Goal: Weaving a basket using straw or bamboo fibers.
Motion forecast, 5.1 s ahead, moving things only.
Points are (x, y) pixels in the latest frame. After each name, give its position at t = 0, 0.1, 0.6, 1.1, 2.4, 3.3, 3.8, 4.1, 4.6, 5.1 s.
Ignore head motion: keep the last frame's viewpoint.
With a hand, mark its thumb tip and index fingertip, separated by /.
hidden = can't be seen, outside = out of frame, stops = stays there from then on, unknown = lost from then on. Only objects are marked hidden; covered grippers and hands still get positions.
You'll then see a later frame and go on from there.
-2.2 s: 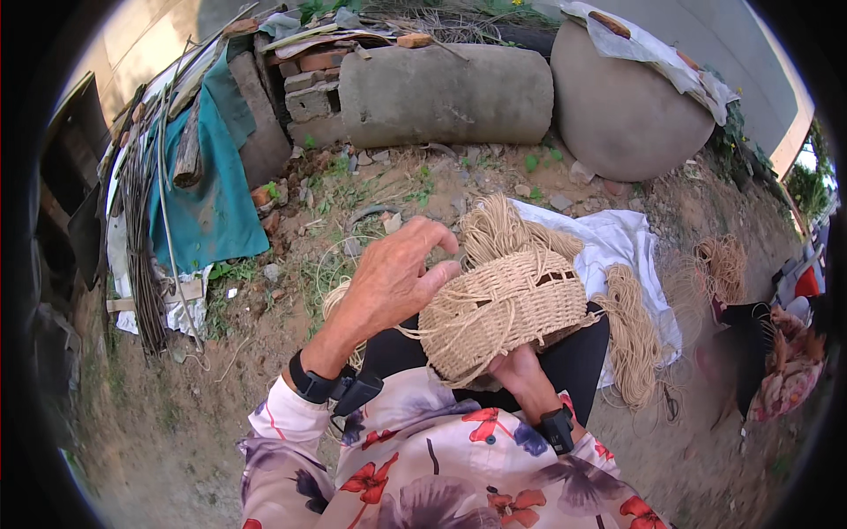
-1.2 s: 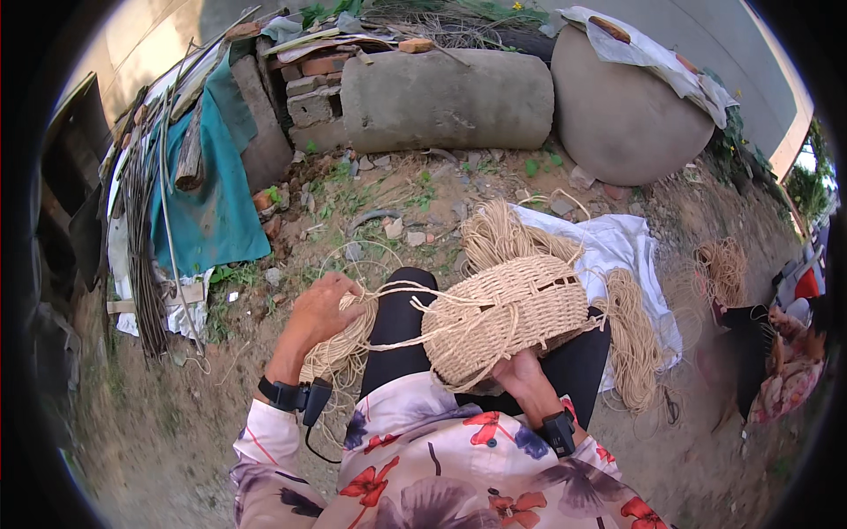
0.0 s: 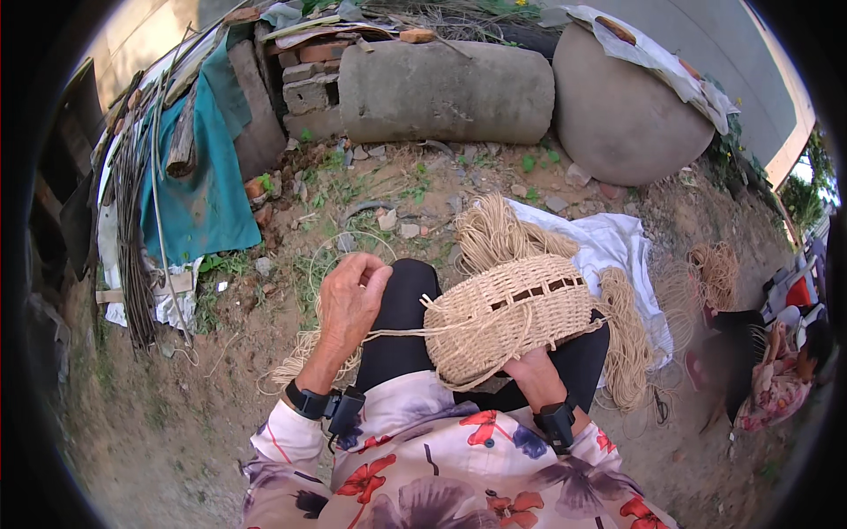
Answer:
doubled straw cord: (397, 332) (472, 330) (479, 334) (490, 331) (473, 310) (489, 311) (491, 306) (484, 308) (512, 291) (466, 290)
left hand: (386, 271)/(378, 273) (467, 302)/(446, 286) (467, 345)/(469, 331) (469, 336)/(480, 325) (469, 317)/(468, 308) (479, 305)/(481, 299) (479, 298)/(474, 291) (474, 307)/(466, 301) (517, 286)/(518, 265) (458, 276)/(469, 258)
right hand: (528, 306)/(497, 298) (530, 306)/(498, 299) (532, 324)/(497, 314) (523, 331)/(499, 312) (505, 320)/(490, 298) (520, 312)/(498, 295) (490, 316)/(490, 292) (518, 311)/(506, 288) (556, 297)/(527, 276) (528, 298)/(504, 286)

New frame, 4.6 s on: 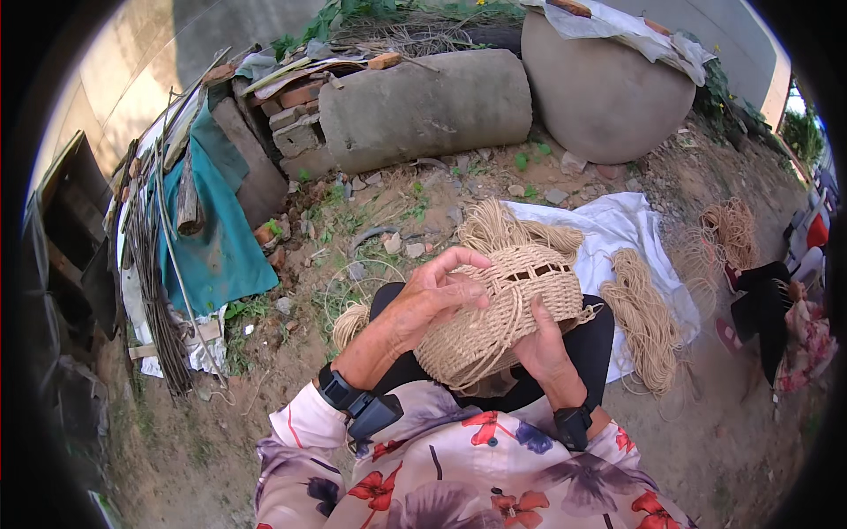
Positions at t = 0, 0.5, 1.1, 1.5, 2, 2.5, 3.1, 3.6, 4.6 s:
woven straw basket: (500, 315) (493, 321) (496, 311) (484, 306) (482, 311) (488, 312) (488, 311) (489, 316) (496, 309)
doubled straw cord: (483, 298) (453, 302) (447, 260) (392, 227) (436, 252) (536, 224) (615, 251) (626, 257) (418, 167)
left hand: (484, 292)/(487, 271) (442, 290)/(451, 271) (456, 230)/(445, 206) (364, 177)/(367, 167) (445, 230)/(433, 202) (486, 268)/(483, 268) (516, 292)/(523, 271) (555, 297)/(535, 307) (374, 188)/(355, 180)
right hand: (538, 294)/(510, 279) (512, 300)/(490, 292) (507, 290)/(485, 282) (508, 283)/(485, 279) (497, 342)/(496, 319) (598, 239)/(602, 236) (708, 177)/(689, 185) (703, 197)/(706, 205) (477, 372)/(471, 353)

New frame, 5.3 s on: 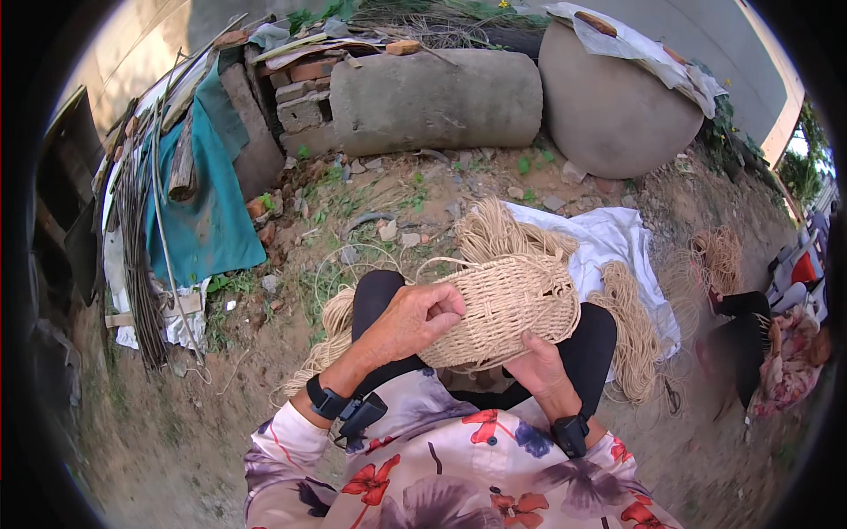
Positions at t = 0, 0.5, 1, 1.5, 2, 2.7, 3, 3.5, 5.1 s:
woven straw basket: (500, 311) (501, 316) (498, 318) (501, 318) (499, 316) (503, 311) (488, 312) (463, 310) (490, 315)
doubled straw cord: (443, 262) (451, 274) (454, 275) (454, 274) (454, 274) (462, 274) (451, 274) (460, 279) (412, 341)
left hand: (456, 319)/(453, 314) (458, 331)/(456, 326) (450, 333)/(451, 326) (454, 331)/(454, 324) (467, 327)/(468, 319) (472, 322)/(470, 316) (440, 328)/(436, 320) (450, 314)/(443, 310) (463, 312)/(444, 333)
right hand: (527, 333)/(505, 303) (526, 345)/(501, 315) (522, 348)/(498, 322) (524, 349)/(493, 322) (513, 353)/(481, 321) (509, 350)/(478, 320) (543, 314)/(510, 299) (531, 312)/(500, 301) (507, 342)/(506, 306)

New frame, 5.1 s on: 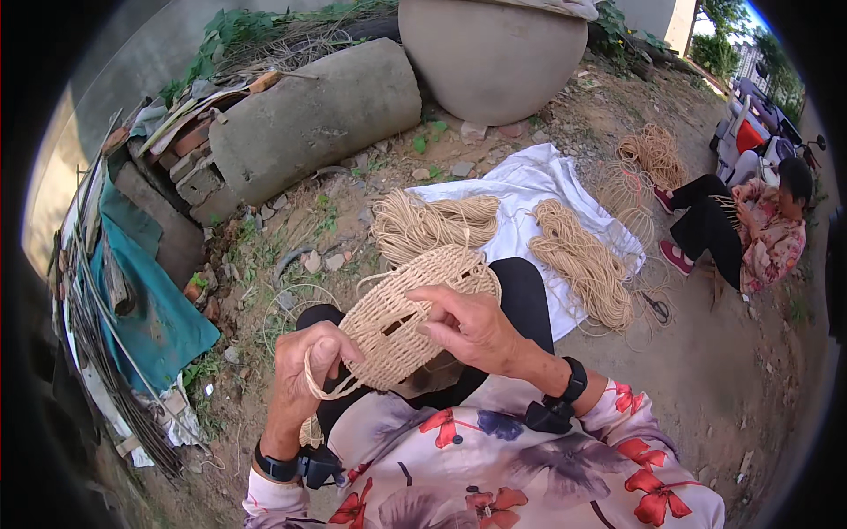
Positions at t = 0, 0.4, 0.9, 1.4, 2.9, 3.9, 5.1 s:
woven straw basket: (413, 315) (427, 303) (421, 315) (421, 315) (403, 314) (411, 322) (414, 318)
doubled straw cord: (318, 384) (366, 450) (323, 453) (453, 295) hidden (327, 375) hidden
left hand: (346, 341)/(354, 360) (389, 339)/(397, 303) (192, 311)/(187, 306) (260, 363)/(240, 340) (335, 350)/(324, 340) (312, 370)/(313, 372) (344, 360)/(342, 382)
right hand: (421, 346)/(403, 311) (383, 404)/(372, 392) outside (494, 306)/(494, 315) (376, 358)/(355, 348) (471, 357)/(477, 352) (464, 354)/(471, 350)

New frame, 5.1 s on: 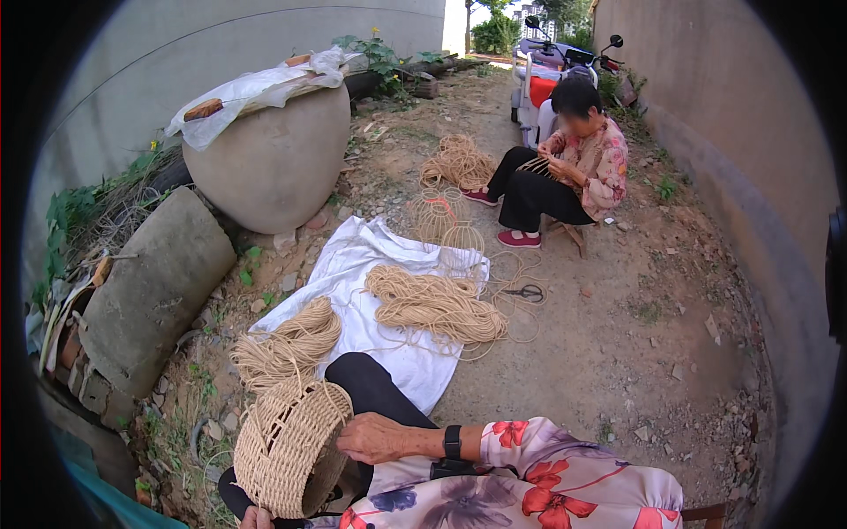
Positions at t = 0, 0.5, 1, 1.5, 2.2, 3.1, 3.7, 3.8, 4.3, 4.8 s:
woven straw basket: (294, 447) (294, 447) (299, 443) (304, 439) (305, 438) (305, 440) (307, 439) (307, 439) (301, 442) (286, 416)
doubled straw cord: hidden hidden hidden outside (255, 509) (84, 460) hidden hidden hidden hidden
left hand: (261, 508)/(273, 525) (260, 507)/(274, 525) (262, 508)/(278, 526) outside (284, 522)/(255, 505) unknown

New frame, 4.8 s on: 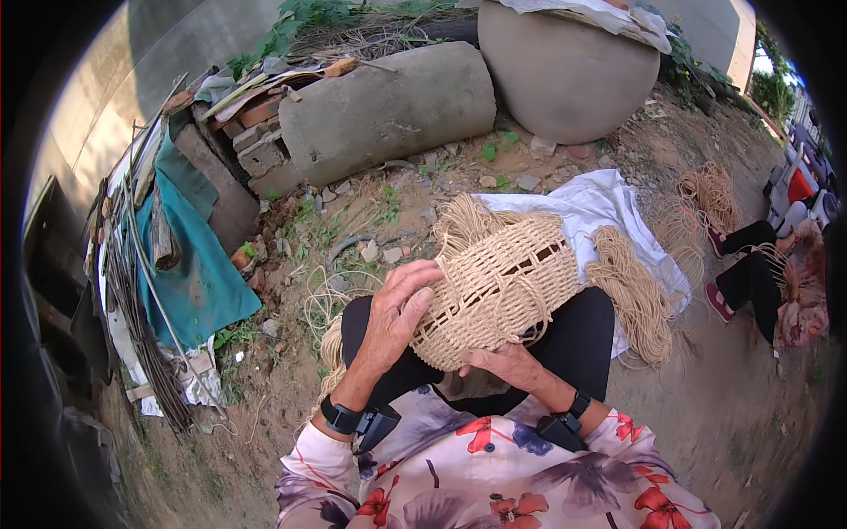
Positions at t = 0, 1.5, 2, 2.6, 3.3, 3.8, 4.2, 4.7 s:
woven straw basket: (494, 291) (462, 289) (465, 281) (465, 277) (464, 323) (469, 320) (471, 318) (506, 339)
straw handle cord: (527, 304) (495, 286) (483, 272) (490, 297) (629, 310) (561, 341) (635, 322) (535, 285)
left hand: (427, 293)/(435, 274) (404, 312)/(422, 303) (449, 252)/(446, 255) (415, 250)/(438, 244) (432, 362)/(456, 355) (427, 353)/(457, 347) (418, 349)/(450, 345) (524, 301)/(506, 281)
right hand: (467, 356)/(456, 357) (525, 328)/(514, 320) (493, 320)/(498, 309) (484, 350)/(483, 346) (701, 257)/(702, 241) (570, 335)/(558, 321) (613, 291)/(602, 288) (535, 296)/(512, 251)

